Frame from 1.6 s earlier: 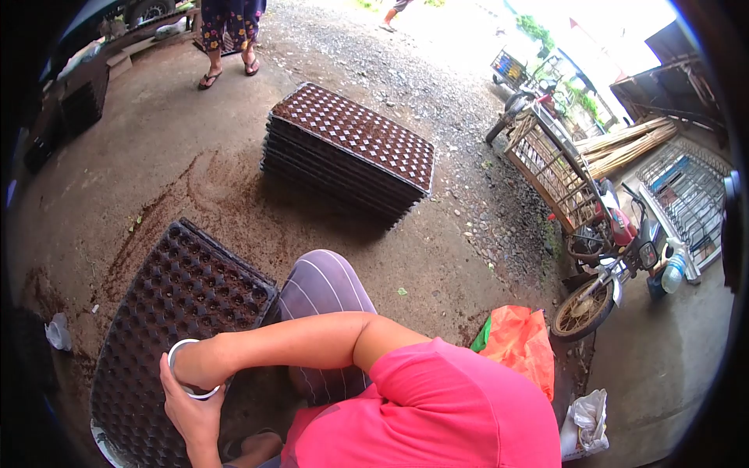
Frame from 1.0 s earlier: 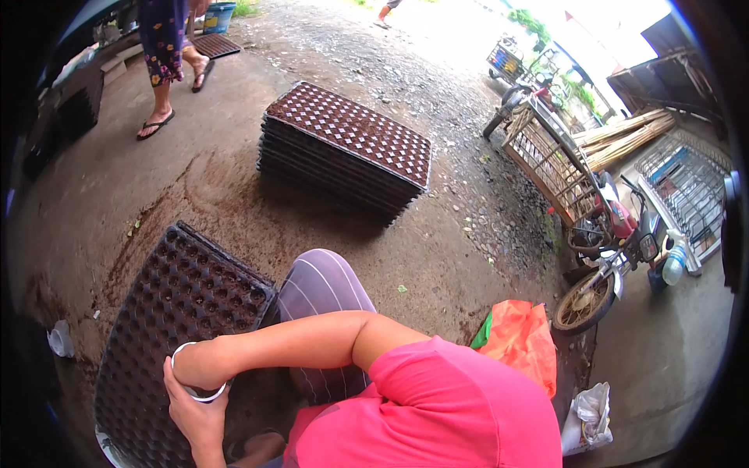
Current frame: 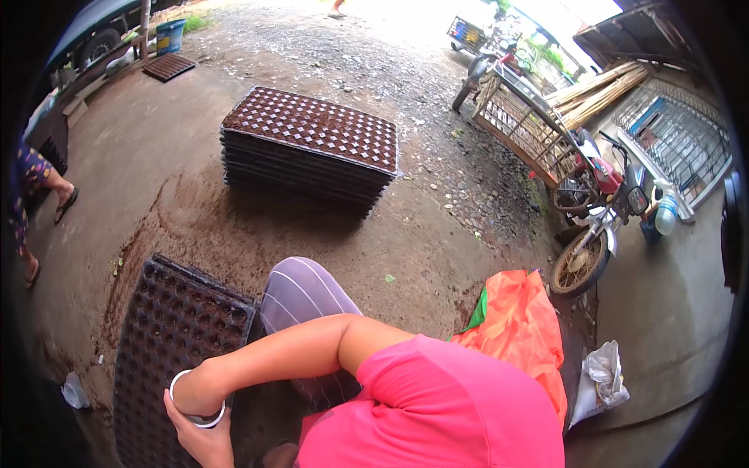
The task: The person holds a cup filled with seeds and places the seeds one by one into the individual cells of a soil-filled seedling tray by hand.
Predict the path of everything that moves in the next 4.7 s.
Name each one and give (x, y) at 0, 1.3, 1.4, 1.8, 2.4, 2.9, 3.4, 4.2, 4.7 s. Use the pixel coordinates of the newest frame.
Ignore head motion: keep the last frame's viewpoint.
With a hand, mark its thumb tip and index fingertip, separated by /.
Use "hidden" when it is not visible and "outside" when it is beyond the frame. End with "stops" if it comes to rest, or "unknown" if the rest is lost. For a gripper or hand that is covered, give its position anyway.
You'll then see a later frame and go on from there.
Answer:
white plastic cup of seeds: (197, 401) (202, 402) (203, 402) (195, 399) (155, 422) stops
left hand: (222, 403)/(164, 383) (230, 400)/(171, 380) (230, 401)/(171, 380) (219, 403)/(162, 382) (180, 432)/(125, 418) (171, 430)/(121, 422) (173, 432)/(124, 420) (175, 425)/(125, 415) (172, 431)/(123, 422)
right hand: (208, 414)/(203, 408) (206, 412)/(202, 406) (204, 412)/(200, 406) (201, 412)/(201, 406) (121, 316)/(118, 317) (129, 309)/(125, 314) (120, 335)/(117, 338) (163, 428)/(159, 425) (137, 321)/(133, 321)

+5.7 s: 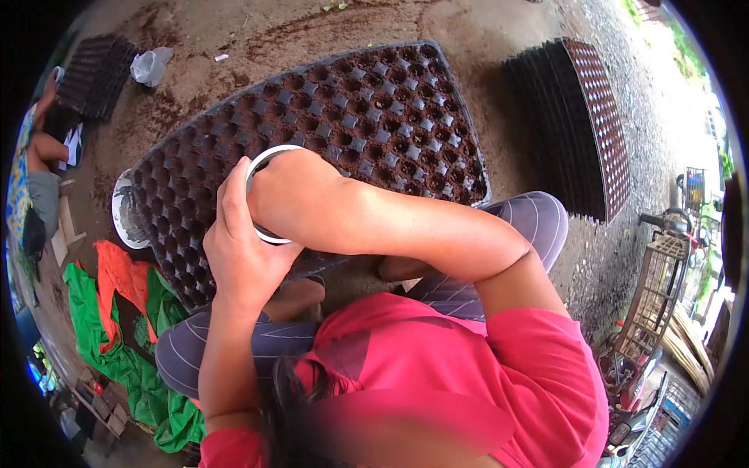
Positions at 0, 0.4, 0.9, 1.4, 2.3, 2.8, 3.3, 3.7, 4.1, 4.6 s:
white plastic cup of seeds: (279, 195) (255, 188) (255, 187) (269, 196) (263, 189) (275, 198) (271, 198) (277, 199) (278, 206) (267, 201)
left hand: (299, 223)/(242, 156) (270, 214)/(207, 154) (272, 215)/(209, 155) (288, 221)/(235, 159) (277, 215)/(218, 155) (293, 220)/(237, 158) (285, 223)/(229, 165) (291, 223)/(235, 164) (301, 232)/(243, 172) (283, 229)/(222, 171)
right hand: (279, 216)/(276, 209) (305, 89)/(292, 83) (348, 57)/(336, 56) (276, 212)/(272, 203) (358, 80)/(351, 76) (306, 186)/(303, 184) (305, 161)/(298, 151) (309, 175)/(303, 171) (278, 216)/(273, 205) (376, 120)/(364, 114)

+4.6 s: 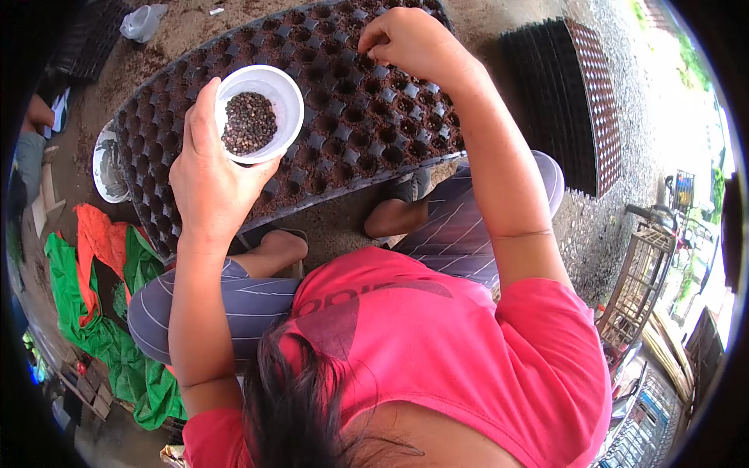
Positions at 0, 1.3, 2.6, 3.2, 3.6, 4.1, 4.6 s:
white plastic cup of seeds: (258, 113) (250, 121) (251, 115) (310, 157) (333, 184) (347, 173) (341, 143)
left hand: (271, 149)/(215, 76) (263, 155)/(207, 84) (271, 143)/(212, 74) (329, 193)/(262, 103) (352, 221)/(277, 128) (370, 229)/(281, 102) (352, 187)/(289, 83)
right hand: (377, 52)/(364, 47) (371, 56)/(362, 50) (379, 83)/(371, 78) (316, 148)/(316, 143) (327, 160)/(328, 152) (349, 139)/(337, 129) (323, 140)/(308, 127)

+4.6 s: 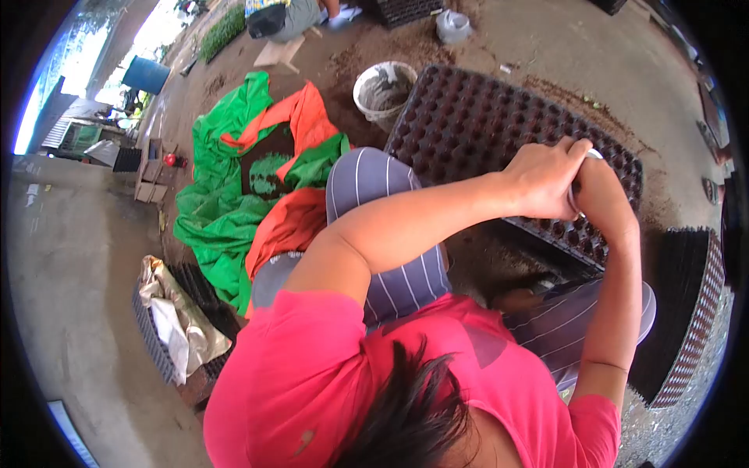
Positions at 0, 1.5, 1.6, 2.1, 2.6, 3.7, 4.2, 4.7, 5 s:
white plastic cup of seeds: (583, 184) (589, 197) (587, 200) (564, 165) (544, 139) (536, 152) (549, 161) (569, 197) (565, 209)
left hand: (571, 210)/(581, 141) (568, 222)/(596, 159) (564, 220)/(594, 161) (552, 184)/(566, 132) (540, 155)/(548, 106) (531, 162)/(542, 118) (538, 175)/(557, 127) (560, 214)/(584, 164) (561, 220)/(589, 174)
right hand: (574, 179)/(568, 170) (627, 191)/(625, 185) (616, 196)/(610, 190) (604, 184)/(597, 186) (607, 203)/(606, 199) (591, 222)/(586, 217) (591, 220)/(586, 219) (574, 207)/(573, 208) (560, 206)/(558, 192)

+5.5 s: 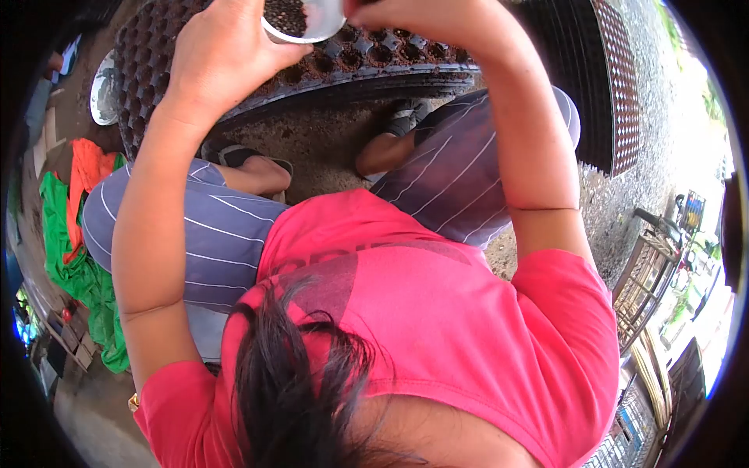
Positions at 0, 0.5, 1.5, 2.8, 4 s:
white plastic cup of seeds: (303, 12) (337, 29) hidden (293, 24) hidden
left hand: (296, 36)/outside (341, 38)/outside (252, 22)/outside (296, 39)/outside unknown
right hand: (361, 9)/(351, 4) (339, 5)/(342, 1) (359, 34)/(346, 37) outside outside

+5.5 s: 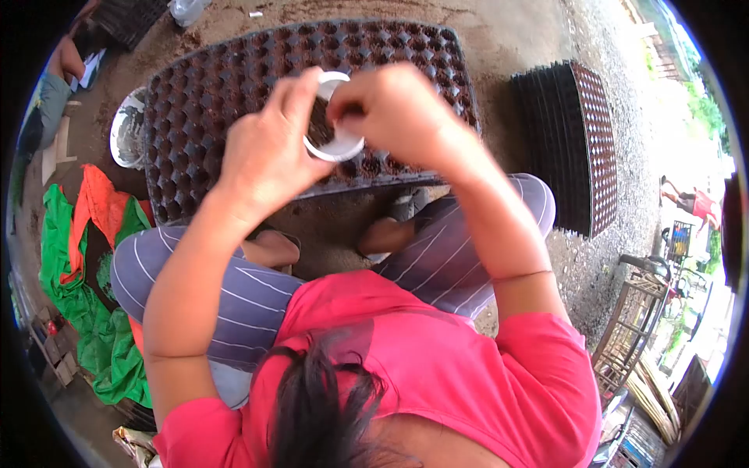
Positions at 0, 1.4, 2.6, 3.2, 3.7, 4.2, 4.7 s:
white plastic cup of seeds: (334, 117) (254, 89) (237, 82) (240, 81) (242, 80) (254, 85) (244, 88)
left hand: (325, 152)/(315, 71) (254, 121)/(229, 51) (240, 115)/(213, 46) unknown
right hand: (347, 124)/(340, 119) (364, 65)/(353, 63) (359, 40)/(355, 38) (359, 33)/(355, 32) (359, 50)/(355, 51) (276, 92)/(271, 91) (275, 58)/(270, 54)

